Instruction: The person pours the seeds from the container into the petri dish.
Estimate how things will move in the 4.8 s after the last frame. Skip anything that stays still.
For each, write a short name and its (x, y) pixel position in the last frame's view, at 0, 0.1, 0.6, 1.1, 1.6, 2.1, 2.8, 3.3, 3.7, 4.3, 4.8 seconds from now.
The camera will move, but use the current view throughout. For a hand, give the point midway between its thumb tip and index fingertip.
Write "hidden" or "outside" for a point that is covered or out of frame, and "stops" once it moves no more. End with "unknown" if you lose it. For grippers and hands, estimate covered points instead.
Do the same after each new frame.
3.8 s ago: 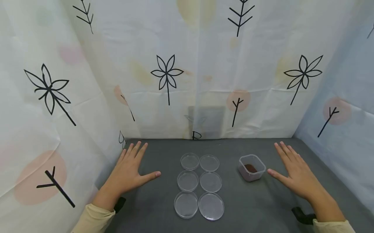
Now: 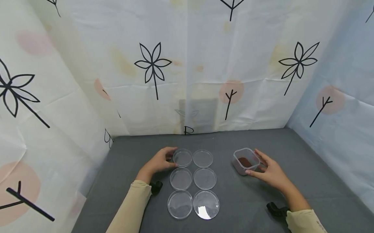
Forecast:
clear square plastic seed container: (246, 161) (246, 161) (246, 161) (246, 161) (244, 161) (243, 160) (230, 151) (212, 145) (202, 145) (197, 143) (196, 144)
right hand: (251, 161) (251, 160) (250, 161) (250, 161) (249, 160) (245, 158) (233, 151) (212, 146) (201, 146) (196, 143) (196, 143)

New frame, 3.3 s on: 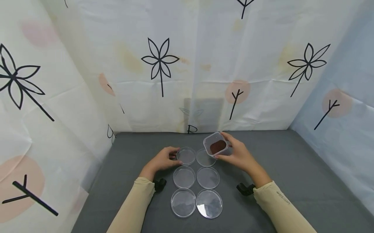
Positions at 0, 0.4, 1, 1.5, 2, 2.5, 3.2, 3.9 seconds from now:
clear square plastic seed container: (216, 145) (206, 145) (201, 142) (200, 143) (197, 141) (194, 143) (196, 151) (195, 150)
right hand: (217, 145) (206, 145) (201, 142) (201, 143) (199, 141) (195, 143) (195, 150) (194, 150)

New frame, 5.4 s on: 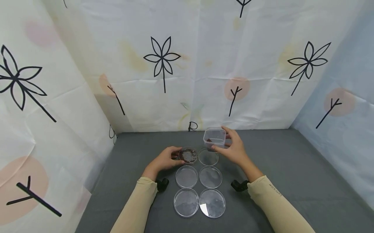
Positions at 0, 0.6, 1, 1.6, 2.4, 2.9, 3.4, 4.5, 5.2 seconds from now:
clear square plastic seed container: (214, 138) (245, 151) (258, 158) (260, 160) stops
right hand: (217, 137) (249, 150) (261, 157) (264, 161) (257, 151) (229, 148) (216, 155) (212, 157) (212, 157)

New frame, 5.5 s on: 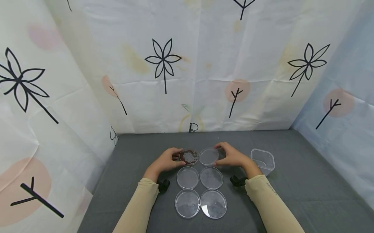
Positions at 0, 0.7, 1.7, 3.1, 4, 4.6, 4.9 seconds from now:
small clear petri dish lid: (209, 156) (210, 150) (194, 153) (190, 156) stops
left hand: (183, 157) (183, 157) (180, 155) (179, 155) (179, 172) (182, 176) (182, 178)
right hand: (213, 156) (208, 150) (191, 154) (194, 156) (246, 154) (266, 160) (268, 162)

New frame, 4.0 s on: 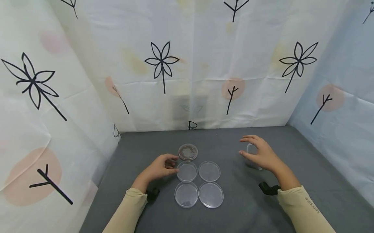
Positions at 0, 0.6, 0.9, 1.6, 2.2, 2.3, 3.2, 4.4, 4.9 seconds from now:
clear square plastic seed container: (256, 156) (256, 156) (257, 156) (257, 156) (257, 156) (256, 156) (235, 150) (203, 153) (197, 156)
right hand: (240, 148) (259, 153) (261, 155) (261, 154) (259, 154) (258, 154) (236, 149) (203, 153) (198, 156)

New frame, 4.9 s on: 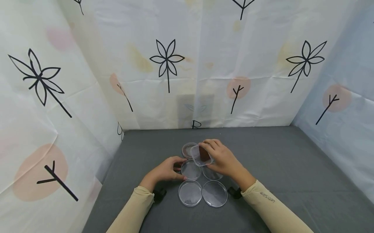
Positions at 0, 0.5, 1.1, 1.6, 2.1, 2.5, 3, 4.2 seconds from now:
clear square plastic seed container: (202, 155) (199, 155) (196, 156) (196, 156) (196, 156) (196, 157) (198, 155) (241, 147)
right hand: (202, 156) (199, 157) (197, 157) (195, 158) (195, 157) (195, 157) (199, 154) (245, 144)

